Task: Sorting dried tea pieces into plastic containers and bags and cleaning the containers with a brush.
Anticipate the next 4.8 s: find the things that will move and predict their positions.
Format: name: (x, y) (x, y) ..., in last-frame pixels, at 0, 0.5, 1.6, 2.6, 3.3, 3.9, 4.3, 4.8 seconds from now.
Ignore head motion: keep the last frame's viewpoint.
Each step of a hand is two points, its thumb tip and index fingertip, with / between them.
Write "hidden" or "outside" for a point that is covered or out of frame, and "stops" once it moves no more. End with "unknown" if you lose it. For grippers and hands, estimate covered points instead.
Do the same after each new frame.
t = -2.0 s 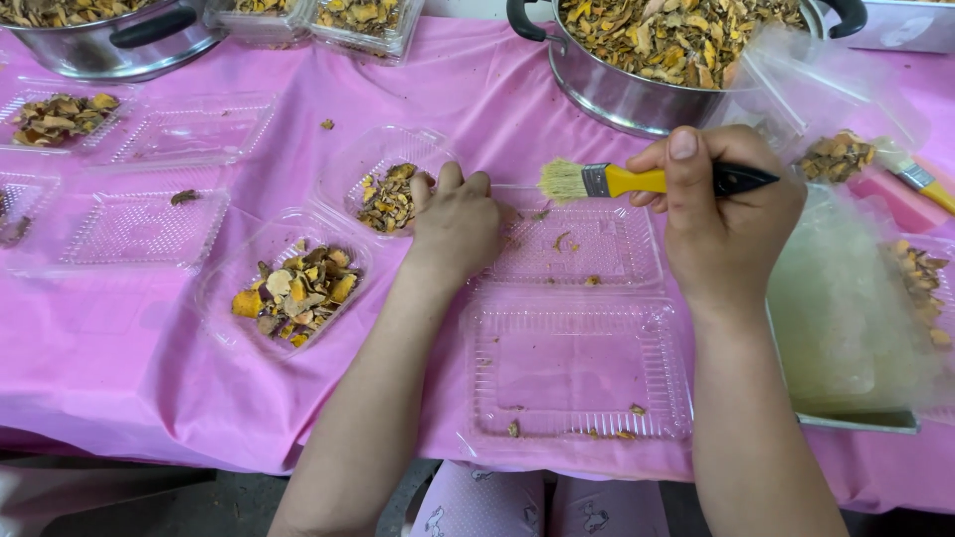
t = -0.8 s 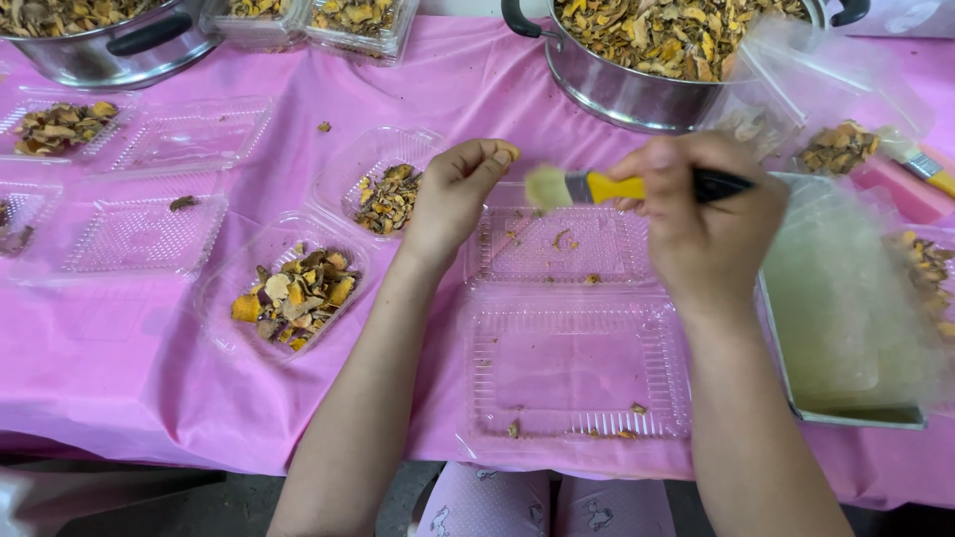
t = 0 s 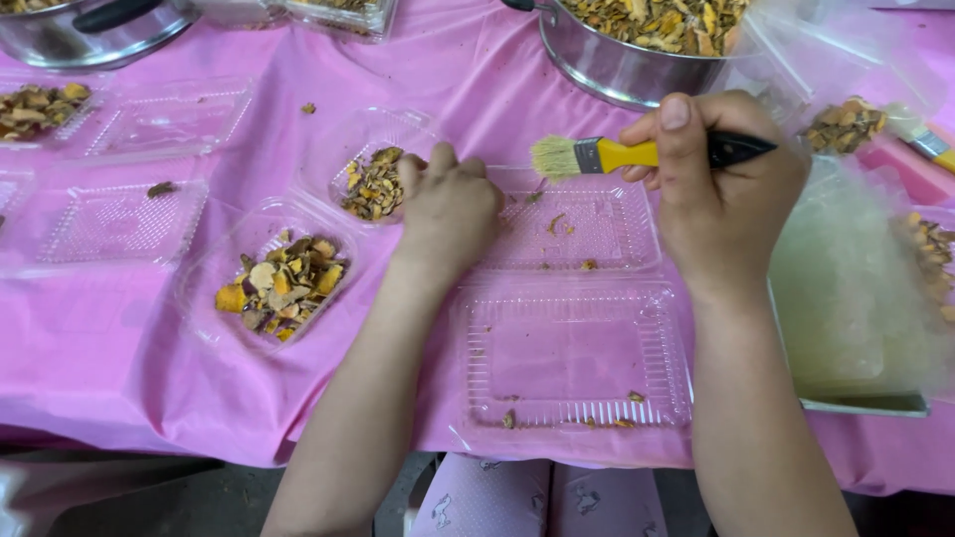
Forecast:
yellow-handled paintbrush: (645, 154) (641, 154) (639, 146) (815, 375) (631, 285) (652, 191) (602, 157) (602, 190)
rectangular clear clamshell container: (570, 288) (570, 288) (570, 288) (570, 288) (590, 246) (541, 194) (564, 208) (571, 217)
left hand: (474, 210)/(480, 216) (495, 188)/(486, 203) (354, 122)/(362, 117) (445, 148)/(443, 105) (490, 277)/(494, 237) (452, 213)/(454, 179) (499, 231)/(490, 221) (889, 308)/(782, 291)
right hand: (673, 104)/(641, 132) (676, 106)/(646, 133) (666, 101)/(641, 123) (849, 482)/(820, 421) (619, 365)/(606, 322) (629, 269)/(619, 230) (571, 227)/(571, 191) (612, 465)/(615, 397)

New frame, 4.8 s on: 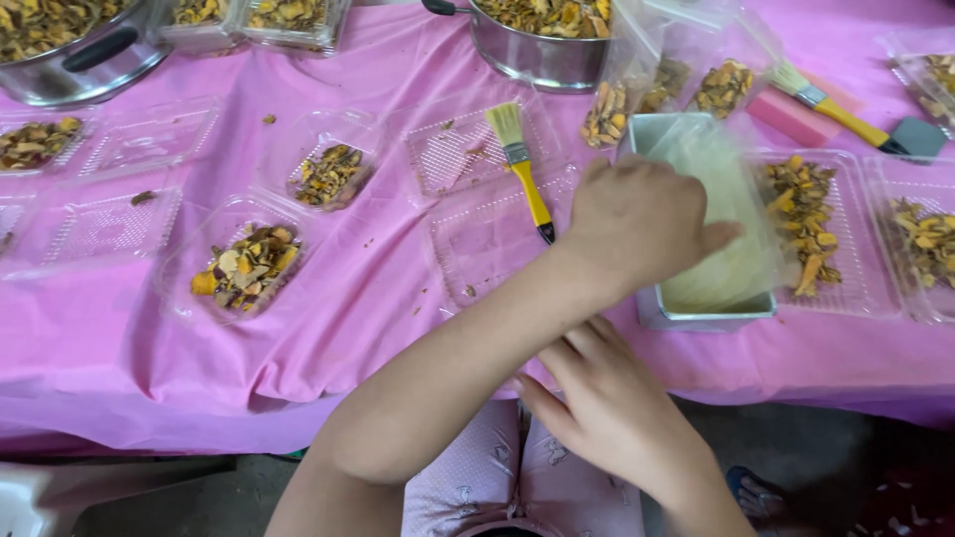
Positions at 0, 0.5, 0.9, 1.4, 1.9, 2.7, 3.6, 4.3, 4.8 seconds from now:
yellow-handled paintbrush: (524, 173) (524, 173) (524, 173) (524, 173) (524, 173) (524, 173) (524, 173) (524, 173) (462, 128)
rectangular clear clamshell container: (495, 194) (495, 194) (495, 194) (495, 194) (495, 194) (495, 194) (495, 194) (481, 176) (434, 139)
clear zip bag: (709, 209) (692, 201) (519, 287) (440, 236) (493, 166) (491, 184) (259, 120) (202, 247) (211, 281)
bunch of dried tea pieces: (249, 268) (249, 268) (249, 268) (249, 268) (249, 268) (249, 268) (249, 268) (249, 271) (267, 290)
left hand: (735, 228)/(664, 228) (640, 219)/(622, 226) (385, 240)/(399, 258) (494, 294)/(374, 150) (534, 226)/(458, 81) (501, 216)/(469, 132) (329, 123)/(177, 62) (211, 199)/(235, 203) (242, 211)/(252, 235)
right hand: (518, 383)/(519, 327) (633, 446)/(623, 383) (680, 363)/(729, 237) (460, 224)/(465, 214) (519, 159)/(504, 156) (512, 213)/(524, 219) (498, 308)/(485, 264) (541, 270)/(524, 228) (487, 214)/(466, 196)

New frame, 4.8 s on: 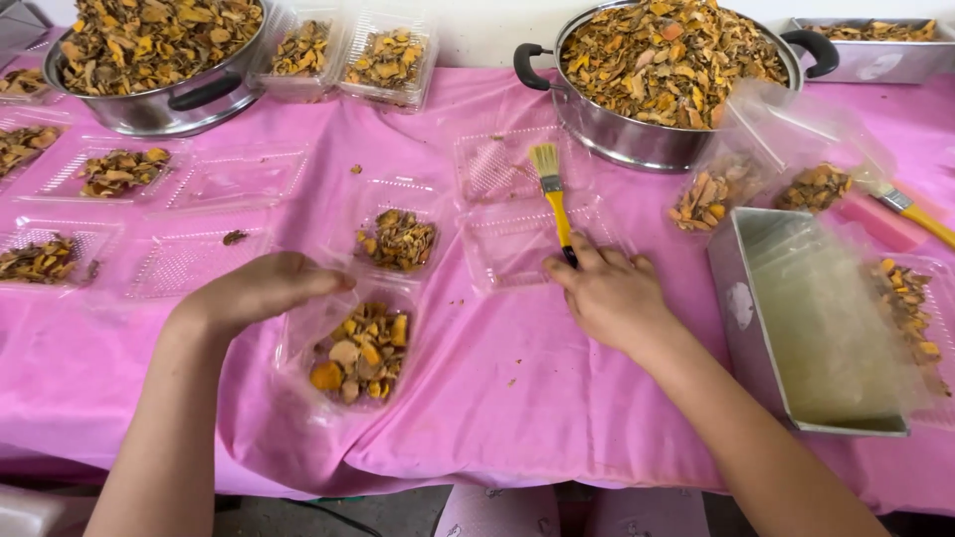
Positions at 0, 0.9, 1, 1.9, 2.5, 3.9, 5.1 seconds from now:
yellow-handled paintbrush: (555, 201) (499, 146) stops
rectangular clear clamshell container: (525, 209) (471, 163) stops
small square clamshell container with tea pieces: (378, 291) (409, 359) (414, 362) (601, 300) (606, 289) stops
clear zip bag: (316, 343) (325, 426) (326, 430) (516, 337) (547, 306) (497, 237) (585, 289)
bunch of dried tea pieces: (361, 352) (412, 440) (415, 443) (579, 362) (589, 355) (583, 353) (622, 274)
left hand: (366, 279)/(350, 294) (361, 407)/(366, 384) (360, 418)/(370, 394) (569, 310)/(537, 306) (549, 362)/(569, 256) (538, 258)/(482, 142) (587, 331)/(592, 231)
right hand: (570, 287)/(546, 264) (482, 251)/(479, 196) (489, 260)/(482, 208) (665, 347)/(668, 298) (626, 332)/(615, 316) (598, 360)/(587, 313) (625, 291)/(618, 246)

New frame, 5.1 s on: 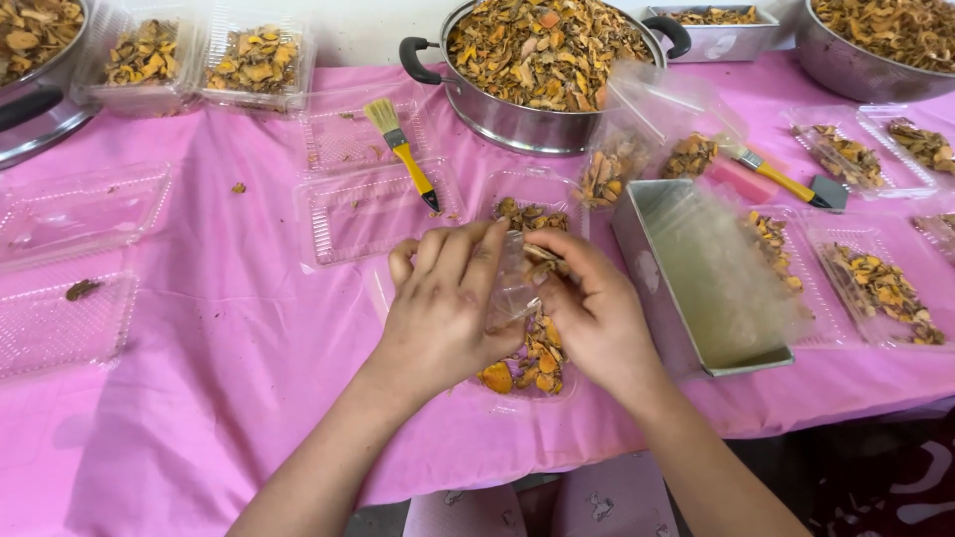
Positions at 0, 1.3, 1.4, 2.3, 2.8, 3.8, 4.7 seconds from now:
clear zip bag: (504, 283) (395, 252) (380, 257) (388, 257) (410, 215) (465, 274) (444, 206)
bunch of dried tea pieces: (537, 263) (398, 260) (384, 270) (389, 279) (411, 234) (465, 302) hidden
left hand: (513, 325)/(501, 224) (417, 242)/(352, 150) (367, 237)/(327, 149) (341, 218)/(347, 154) (446, 262)/(448, 193) (475, 325)/(521, 224) (451, 252)/(443, 176)
right hand: (543, 279)/(529, 235) (512, 292)/(514, 231) (451, 360)/(460, 242) (401, 363)/(427, 225) (449, 325)/(468, 199) (480, 231)/(546, 255) (509, 303)/(506, 269)

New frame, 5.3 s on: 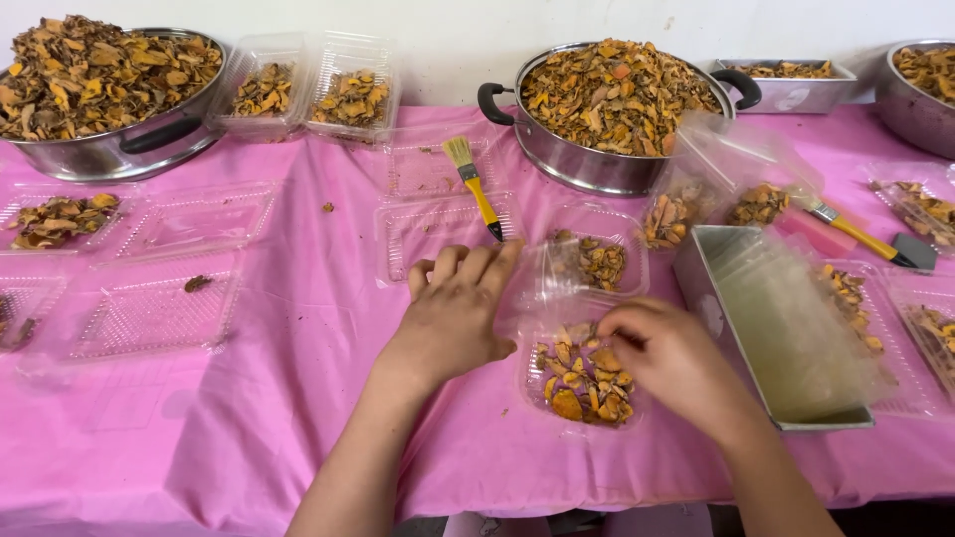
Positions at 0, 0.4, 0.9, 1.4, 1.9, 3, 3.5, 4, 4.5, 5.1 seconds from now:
clear zip bag: (540, 283) (546, 299) (535, 290) (550, 295) (562, 283) (524, 250) (552, 274) (563, 277) (570, 270) (541, 262)
bunch of dried tea pieces: hidden hidden (500, 313) (514, 315) (530, 304) (514, 265) (525, 274) (535, 283) (543, 291) (533, 282)
pinch of orange dried tea slices: hidden (609, 359) (589, 359) (613, 287) (602, 270) (515, 253) hidden hidden hidden hidden
pinch of dried tea pieces: hidden hidden hidden hidden (567, 377) (567, 377) (573, 367) (628, 271) (603, 275) hidden
left hand: (509, 357)/(513, 248) (520, 362)/(528, 255) (508, 357)/(505, 258) (515, 351)/(522, 260) (533, 341)/(536, 248) (542, 317)/(516, 209) (525, 327)/(515, 237) (533, 336)/(536, 246) (554, 324)/(538, 229) (550, 318)/(530, 222)
right hand: (612, 343)/(599, 335) (617, 316)/(602, 305) (587, 376)/(571, 350) (618, 282)/(627, 260) (616, 262)/(629, 247) (586, 370)/(570, 331) (583, 373)/(560, 360) (639, 278)/(645, 256) (612, 272)/(588, 237) (575, 216)/(557, 199)

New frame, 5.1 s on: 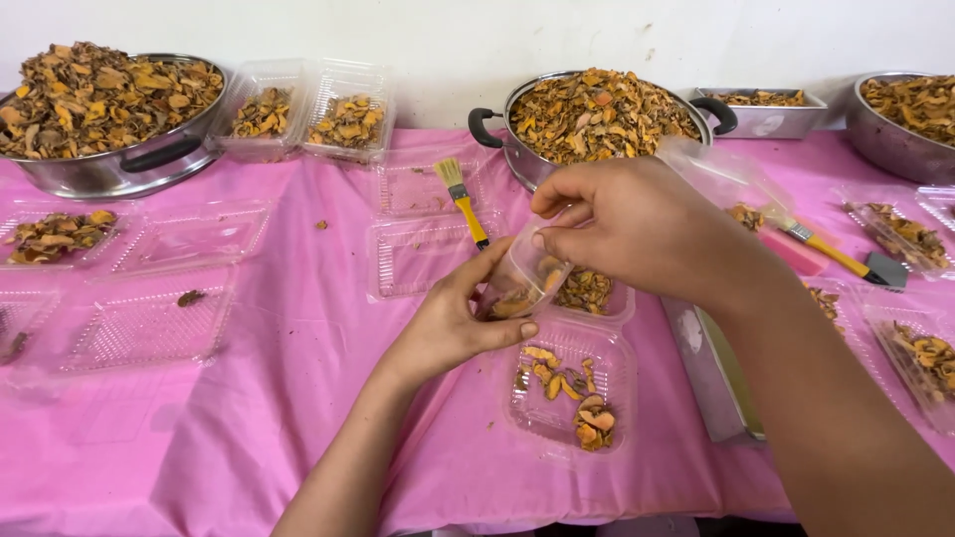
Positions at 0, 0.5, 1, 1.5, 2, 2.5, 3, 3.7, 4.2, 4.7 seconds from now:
small square clamshell container with tea pieces: (577, 324) (577, 324) (568, 310) (565, 305) (564, 313) (574, 319) stops
clear zip bag: (525, 276) (480, 276) (500, 287) (504, 283) (521, 289) (525, 279) (539, 288) (546, 285) (541, 286) (530, 300)
bunch of dried tea pieces: (518, 295) (481, 294) (495, 305) (497, 300) (512, 306) (491, 297) (508, 304) (528, 304) (528, 304) (516, 307)
pinch of dried tea pieces: hidden hidden hidden hidden (554, 378) (550, 377) (628, 279) (564, 297) hidden hidden
left hand: (534, 330)/(516, 239) (458, 301)/(505, 234) (486, 299)/(518, 248) (487, 302)/(520, 248) (523, 310)/(547, 252) (525, 348)/(507, 242) (524, 353)/(513, 244) (541, 340)/(527, 248) (545, 343)/(526, 248) (534, 350)/(532, 281)
right hand: (555, 233)/(539, 217) (577, 401)/(563, 333) (519, 429)/(516, 356) (522, 409)/(508, 337) (554, 417)/(531, 363) (564, 397)/(550, 388) (624, 286)/(628, 252) (599, 268)/(591, 252) (623, 252)/(625, 236) (536, 394)/(526, 356)

